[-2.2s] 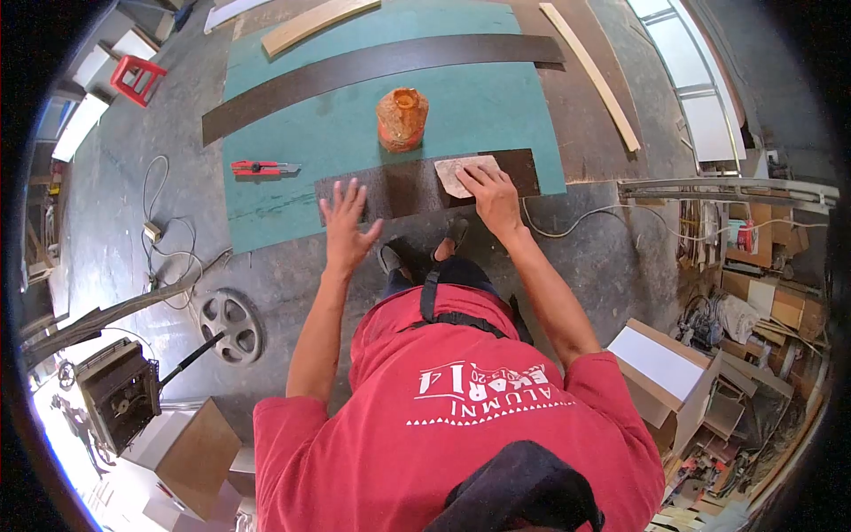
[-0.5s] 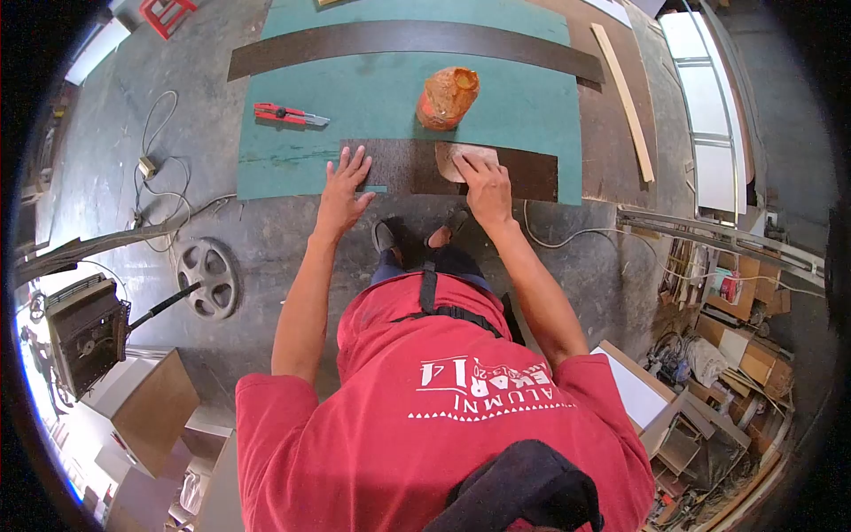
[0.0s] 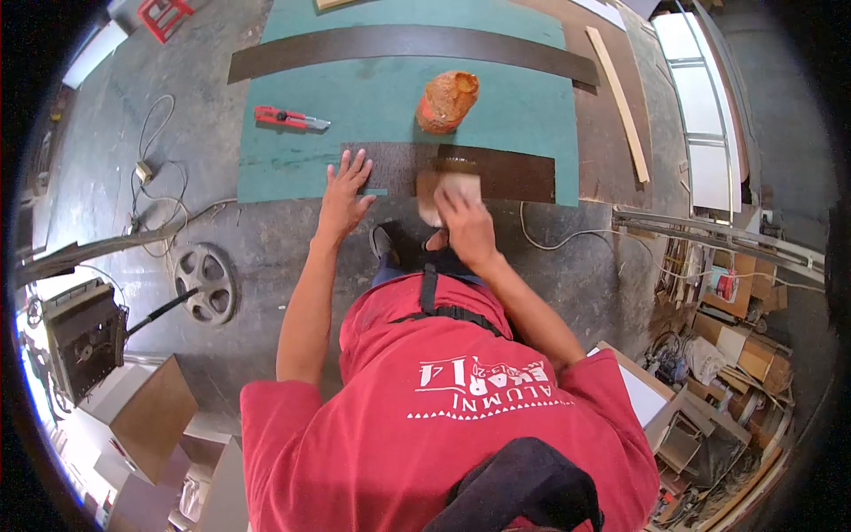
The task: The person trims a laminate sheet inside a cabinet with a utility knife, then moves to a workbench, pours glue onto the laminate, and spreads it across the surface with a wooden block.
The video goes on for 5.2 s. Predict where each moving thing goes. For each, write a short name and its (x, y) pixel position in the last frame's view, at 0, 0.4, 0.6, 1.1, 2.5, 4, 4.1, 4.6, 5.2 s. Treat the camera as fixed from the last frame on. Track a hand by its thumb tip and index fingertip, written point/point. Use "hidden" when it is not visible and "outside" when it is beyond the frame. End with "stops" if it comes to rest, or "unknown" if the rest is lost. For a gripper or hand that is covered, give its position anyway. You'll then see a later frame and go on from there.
flat wooden spreader block: (447, 196) (547, 166) (503, 164) (421, 209) (405, 164) (440, 164) (439, 169) (426, 163) (422, 169)
left hand: (370, 198)/(371, 160) (369, 199)/(372, 159) (370, 199)/(371, 159) (349, 200)/(358, 160) (347, 199)/(356, 163) (352, 197)/(354, 154) unknown
right hand: (451, 219)/(443, 195) (550, 185)/(548, 171) (507, 180)/(507, 176) (446, 219)/(432, 202) (421, 182)/(406, 161) (449, 182)/(439, 162) (449, 185)/(439, 165) (435, 183)/(423, 161) (436, 186)/(421, 165)

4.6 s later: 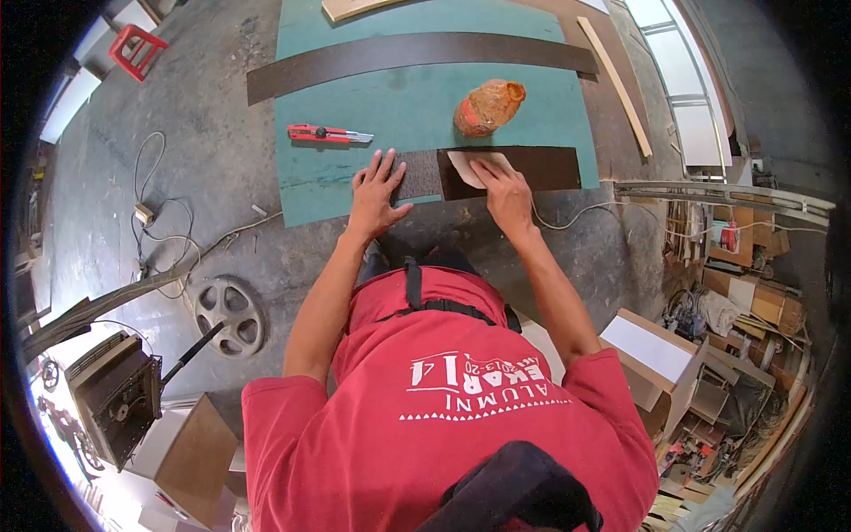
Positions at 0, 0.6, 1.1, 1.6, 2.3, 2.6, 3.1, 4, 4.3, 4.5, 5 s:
flat wooden spreader block: (477, 166) (473, 173) (557, 181) (567, 186) (477, 160) (457, 182) (500, 216) (433, 184) (420, 185) (426, 174) (415, 179)
left hand: (407, 207)/(403, 165) (407, 207)/(405, 164) (407, 208)/(405, 165) (405, 210)/(406, 163) (409, 208)/(405, 163) (405, 208)/(404, 164) (405, 208)/(410, 159) (387, 211)/(389, 183) (389, 213)/(390, 187) (389, 212)/(390, 188) (388, 213)/(389, 196)
right hand: (489, 184)/(475, 165) (488, 187)/(471, 169) (567, 196)/(553, 180) (573, 206)/(572, 185) (484, 177)/(483, 169) (474, 196)/(462, 183) (512, 227)/(508, 212) (454, 196)/(440, 178) (431, 197)/(418, 182) (440, 188)/(428, 171) (426, 195)/(413, 180)

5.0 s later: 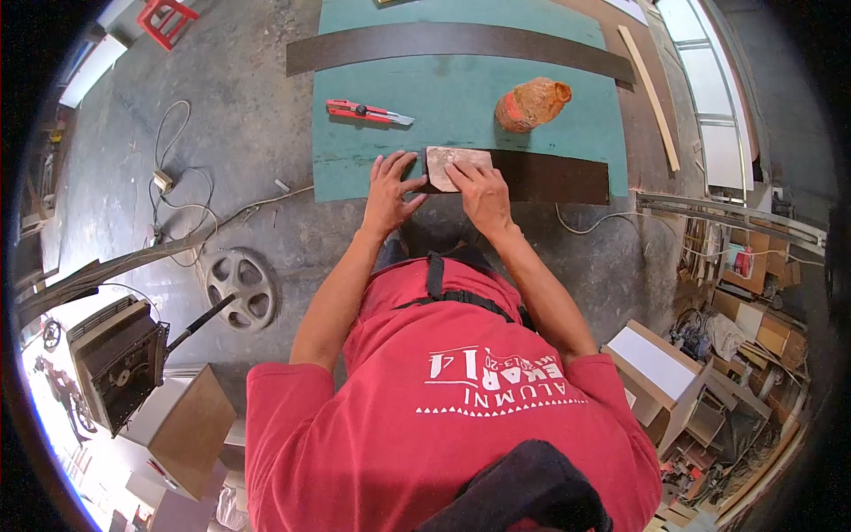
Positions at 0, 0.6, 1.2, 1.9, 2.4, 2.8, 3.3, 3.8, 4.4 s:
flat wooden spreader block: (455, 166) (444, 168) (461, 158) (473, 181) (478, 167) (427, 163) (451, 169) (445, 166) (449, 187)
left hand: (422, 198)/(425, 181) (421, 198)/(422, 189) (418, 196)/(420, 186) (407, 191)/(422, 173) (408, 189)/(420, 174) (408, 193)/(418, 182) (408, 193)/(418, 182) (409, 194)/(417, 184) (387, 181)/(401, 156)
right hand: (464, 184)/(452, 167) (453, 184)/(439, 167) (480, 170)/(467, 158) (484, 202)/(470, 184) (482, 176)/(486, 177) (440, 169)/(443, 167) (470, 187)/(457, 170) (458, 183)/(443, 167) (466, 202)/(450, 192)

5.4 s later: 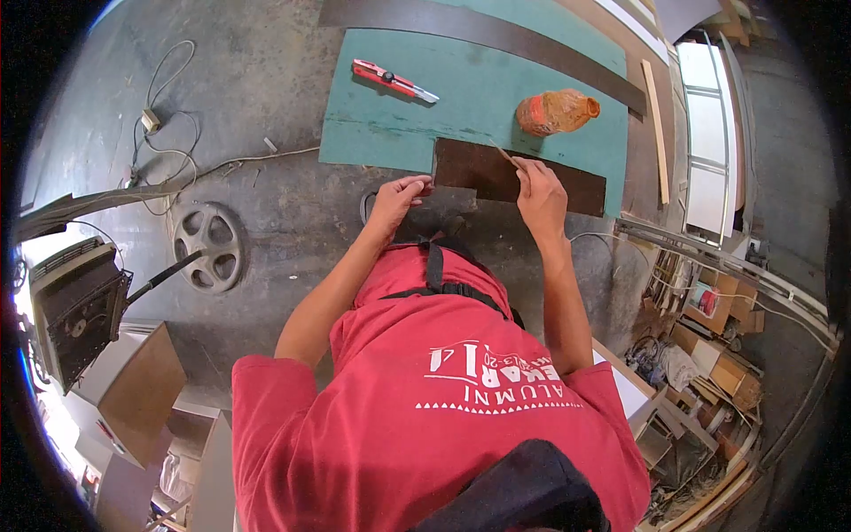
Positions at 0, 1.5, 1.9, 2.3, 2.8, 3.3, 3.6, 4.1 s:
flat wooden spreader block: (511, 158) (462, 180) (473, 156) (491, 164) (481, 140) (488, 144) (480, 175) (573, 162)
left hand: (420, 182)/(429, 180) (420, 155)/(445, 163) (443, 162)/(454, 154) (451, 174)/(453, 157) (452, 177)/(456, 162) (455, 168)/(457, 154) (431, 161)/(446, 153) (421, 145)/(426, 131)
right hand: (519, 173)/(515, 160) (481, 177)/(488, 179) (488, 173)/(488, 162) (497, 162)/(499, 169) (495, 149)/(499, 145) (508, 164)/(503, 152) (503, 190)/(493, 174) (581, 179)/(580, 167)

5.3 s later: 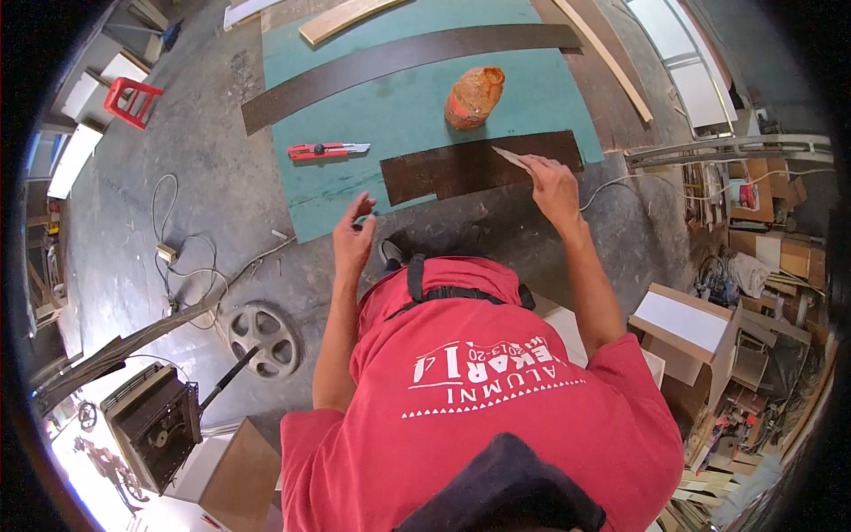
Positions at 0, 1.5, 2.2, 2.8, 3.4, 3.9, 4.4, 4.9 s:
flat wooden spreader block: (513, 158) (416, 181) (427, 209) (531, 150) (521, 142) (432, 175) (595, 145) (561, 127)
left hand: (370, 216)/(362, 192) (380, 214)/(400, 206) (377, 222)/(388, 216) (392, 219)/(398, 215) (402, 219)/(402, 212) (394, 223)/(402, 210) (384, 197)/(370, 179) (396, 190)/(371, 168)
right hand: (535, 169)/(525, 156) (438, 188)/(418, 179) (444, 220)/(426, 214) (541, 160)/(537, 148) (524, 157)/(523, 151) (448, 191)/(440, 177) (596, 153)/(594, 149) (562, 141)/(562, 132)

